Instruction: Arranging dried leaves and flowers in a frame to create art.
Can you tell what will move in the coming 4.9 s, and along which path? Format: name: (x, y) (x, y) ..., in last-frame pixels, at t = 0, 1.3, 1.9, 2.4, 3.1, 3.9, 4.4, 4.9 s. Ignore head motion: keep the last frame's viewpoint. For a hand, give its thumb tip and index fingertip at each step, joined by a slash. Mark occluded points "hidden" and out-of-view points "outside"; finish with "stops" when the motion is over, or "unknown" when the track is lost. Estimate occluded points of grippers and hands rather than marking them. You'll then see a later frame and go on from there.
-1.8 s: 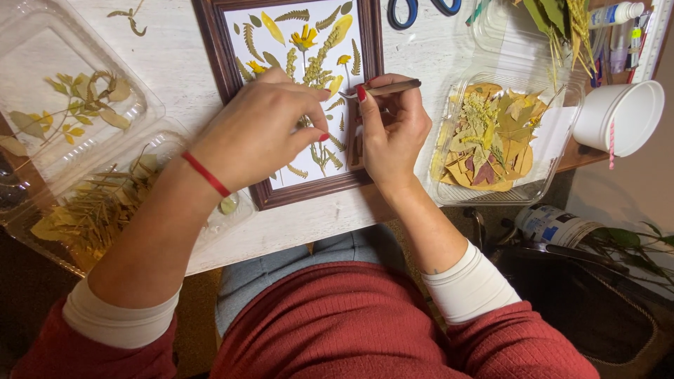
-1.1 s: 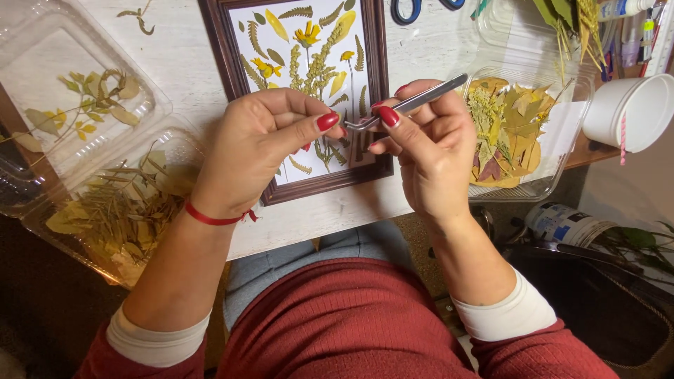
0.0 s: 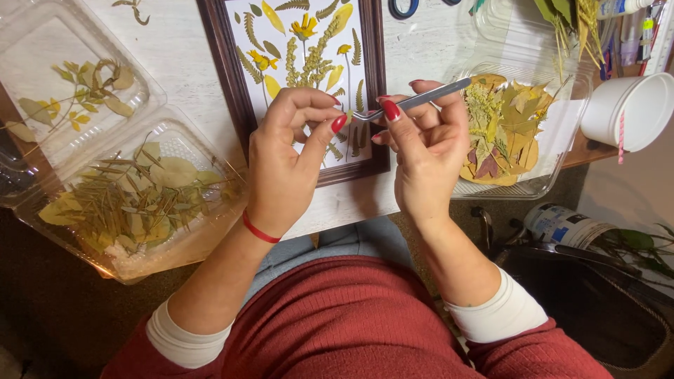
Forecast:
curved metal tweezers: (414, 101) (395, 84) (394, 85) (394, 85) (407, 89) (360, 98) (351, 101) (352, 101)
tiny dried green leaf: (349, 115) (342, 84) (346, 82) (347, 82) (346, 81) hidden hidden hidden
left hand: (333, 121)/(328, 98) (308, 115)/(329, 85) (320, 120)/(343, 86) (323, 116)/(343, 85) (321, 115)/(341, 87) (281, 109)/(298, 84) (234, 131)/(250, 91) (214, 137)/(229, 91)
right hand: (395, 110)/(419, 85) (376, 84)/(395, 76) (373, 85)/(393, 77) (374, 85)/(392, 79) (390, 89)/(412, 79) (357, 113)/(360, 108) (350, 115)/(359, 111) (349, 115)/(358, 111)

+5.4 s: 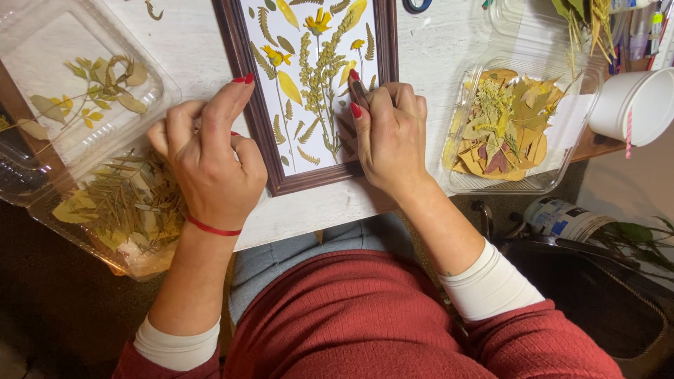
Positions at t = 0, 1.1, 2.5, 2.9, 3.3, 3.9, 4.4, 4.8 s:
curved metal tweezers: (359, 94) (375, 82) (459, 81) (437, 101) (438, 98) (436, 56) (474, 43) (431, 44)
left hand: (224, 133)/(239, 87) (348, 142)/(344, 92) (339, 150)/(321, 93) (351, 147)/(346, 83) (334, 131)/(333, 72) (297, 138)/(307, 97) (309, 59)/(313, 45) outside
right hand: (356, 108)/(365, 103) (368, 93)/(363, 75) (502, 40)/(474, 56) (476, 71)/(444, 86) (482, 66)/(448, 81) (462, 50)/(459, 51) (472, 57)/(493, 35) (437, 65)/(452, 41)

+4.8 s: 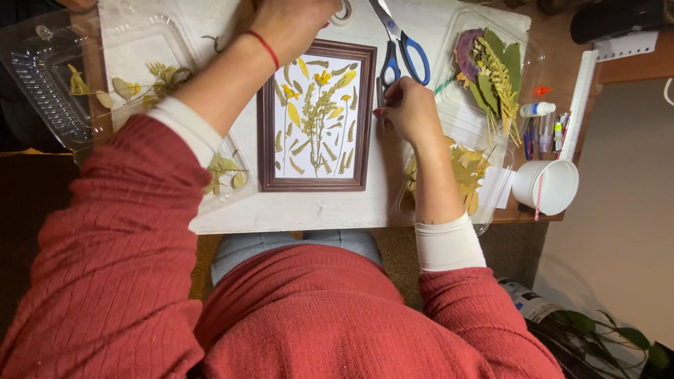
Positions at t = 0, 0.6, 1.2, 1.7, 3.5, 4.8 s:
blue and black scissors: (395, 36) (395, 36) (395, 36) (395, 36) hidden (400, 197)
small roll of white tape: (340, 12) (365, 48) (324, 202) (324, 202) (317, 204) (333, 212)
left hand: (332, 16)/(334, 11) (355, 65)/(352, 55) (330, 220)/(320, 189) (329, 221)/(321, 182) (322, 218)/(319, 193) (332, 225)/(334, 201)
right hand: (381, 111)/(392, 96) (390, 72)/(391, 54) (337, 206)/(344, 171) (341, 204)/(339, 184) (414, 79)/(422, 82) (416, 232)/(410, 206)

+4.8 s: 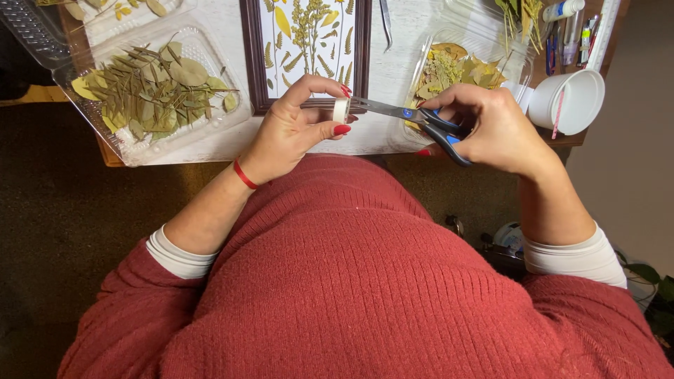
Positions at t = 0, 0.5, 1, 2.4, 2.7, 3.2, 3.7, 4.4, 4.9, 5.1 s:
blue and black scissors: (413, 115) (411, 113) (416, 109) (406, 105) (406, 103) (410, 101) (418, 84) outside outside outside
small roll of white tape: (341, 111) (343, 113) (342, 111) (340, 116) (340, 113) (344, 105) (347, 84) outside outside outside
left hand: (340, 127)/(342, 95) (345, 131)/(343, 95) (344, 129)/(342, 94) (341, 129)/(346, 99) (342, 127)/(345, 98) (343, 125)/(345, 86) (341, 106)/(333, 27) outside outside outside
right hand: (433, 136)/(427, 107) (427, 144)/(422, 107) (439, 139)/(434, 101) (432, 132)/(422, 94) (437, 124)/(424, 92) (428, 135)/(427, 93) (433, 135)/(426, 77) outside outside outside

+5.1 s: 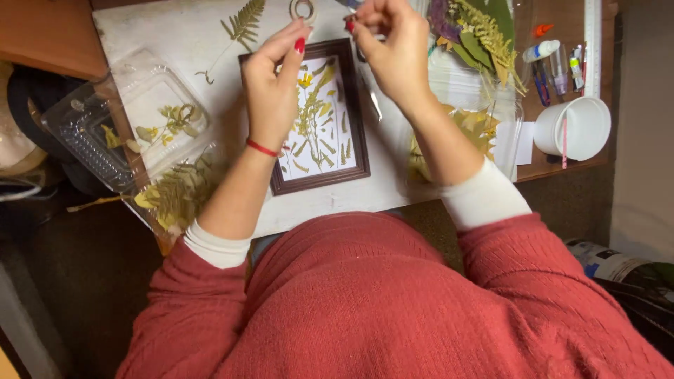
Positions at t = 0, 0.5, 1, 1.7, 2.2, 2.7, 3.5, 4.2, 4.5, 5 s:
small snippet of white tape: (307, 32) (311, 77) (311, 81) (309, 87) (309, 91) (315, 92) (314, 93) (304, 88) (295, 85) (296, 89)
left hand: (301, 43)/(308, 27) (307, 95)/(310, 70) (307, 98)/(309, 74) (303, 98)/(311, 85) (302, 101)/(316, 86) (308, 102)/(315, 87) (306, 102)/(309, 88) (288, 109)/(299, 92) (280, 119)/(290, 95) (287, 123)/(294, 99)
right hand: (354, 32)/(359, 18) (323, 84)/(342, 55) (321, 89)/(338, 54) (321, 91)/(342, 78) (321, 94)/(344, 80) (326, 100)/(349, 88) (325, 95)/(350, 82) unknown

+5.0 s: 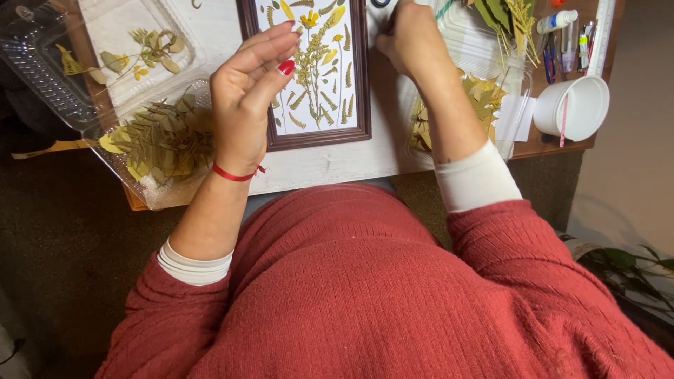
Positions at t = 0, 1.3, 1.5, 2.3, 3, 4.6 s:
curved metal tweezers: hidden (363, 58) (363, 59) (365, 62) (360, 62) (376, 69)
small snippet of white tape: (296, 28) (326, 60) (328, 61) (324, 64) (326, 62) (337, 71)
left hand: (283, 70)/(293, 40) (300, 86)/(314, 57) (303, 86)/(315, 58) (308, 90)/(311, 55) (304, 90)/(310, 60) (299, 90)/(292, 54)
right hand: (383, 42)/(393, 34) (355, 67)/(356, 51) (355, 68)/(355, 53) (356, 66)/(357, 56) (351, 68)/(351, 56) (361, 73)/(364, 65)

